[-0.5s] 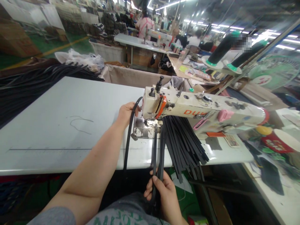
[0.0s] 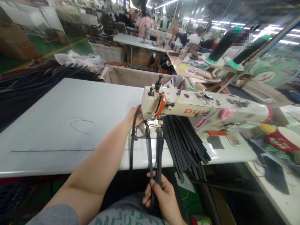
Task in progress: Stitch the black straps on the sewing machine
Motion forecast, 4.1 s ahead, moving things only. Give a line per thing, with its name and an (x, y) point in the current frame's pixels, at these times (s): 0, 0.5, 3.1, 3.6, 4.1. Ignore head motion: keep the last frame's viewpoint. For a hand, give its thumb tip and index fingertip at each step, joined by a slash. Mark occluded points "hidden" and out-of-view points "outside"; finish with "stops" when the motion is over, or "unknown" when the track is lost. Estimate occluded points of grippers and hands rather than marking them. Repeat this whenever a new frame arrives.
black strap: hidden hidden (154, 154) (152, 152) (149, 151)
right hand: (151, 177)/(148, 175) (149, 174)/(145, 171) (156, 173)/(151, 172) (155, 171)/(154, 176) (151, 170)/(152, 171)

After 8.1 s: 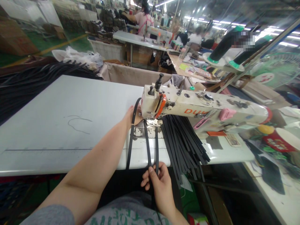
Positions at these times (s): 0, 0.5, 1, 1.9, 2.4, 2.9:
long black strap: hidden hidden hidden (138, 137) (132, 135) (131, 137)
black strap: (148, 148) (148, 147) (148, 148) (146, 130) hidden hidden
right hand: (150, 164)/(153, 169) (150, 163)/(153, 168) (151, 166)/(153, 171) (153, 169)/(148, 177) (153, 169)/(148, 177) (152, 170)/(147, 170)

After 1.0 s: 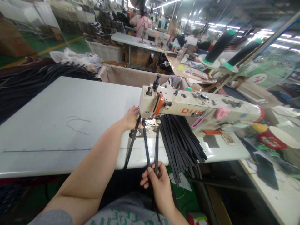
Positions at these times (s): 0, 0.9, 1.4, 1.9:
long black strap: hidden (137, 137) (131, 135) (130, 137)
black strap: (146, 147) (144, 130) hidden hidden
right hand: (149, 164)/(152, 170) (152, 168)/(147, 175) (151, 168)/(147, 176) (151, 168)/(146, 169)

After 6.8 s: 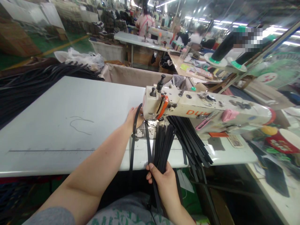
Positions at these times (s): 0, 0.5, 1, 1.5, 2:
second bunch of black straps: (162, 153) (162, 152) (162, 153) (162, 162) (162, 166)
long black strap: (134, 137) (134, 136) (133, 139) (137, 138) (142, 133)
black strap: (149, 148) (149, 146) (149, 147) (148, 141) hidden
left hand: (144, 115)/(147, 110) (144, 115)/(146, 113) (144, 129)/(147, 115) stops
right hand: (149, 160)/(153, 164) (148, 159)/(153, 163) (152, 159)/(154, 165) (155, 175)/(156, 175) (155, 180)/(157, 184)

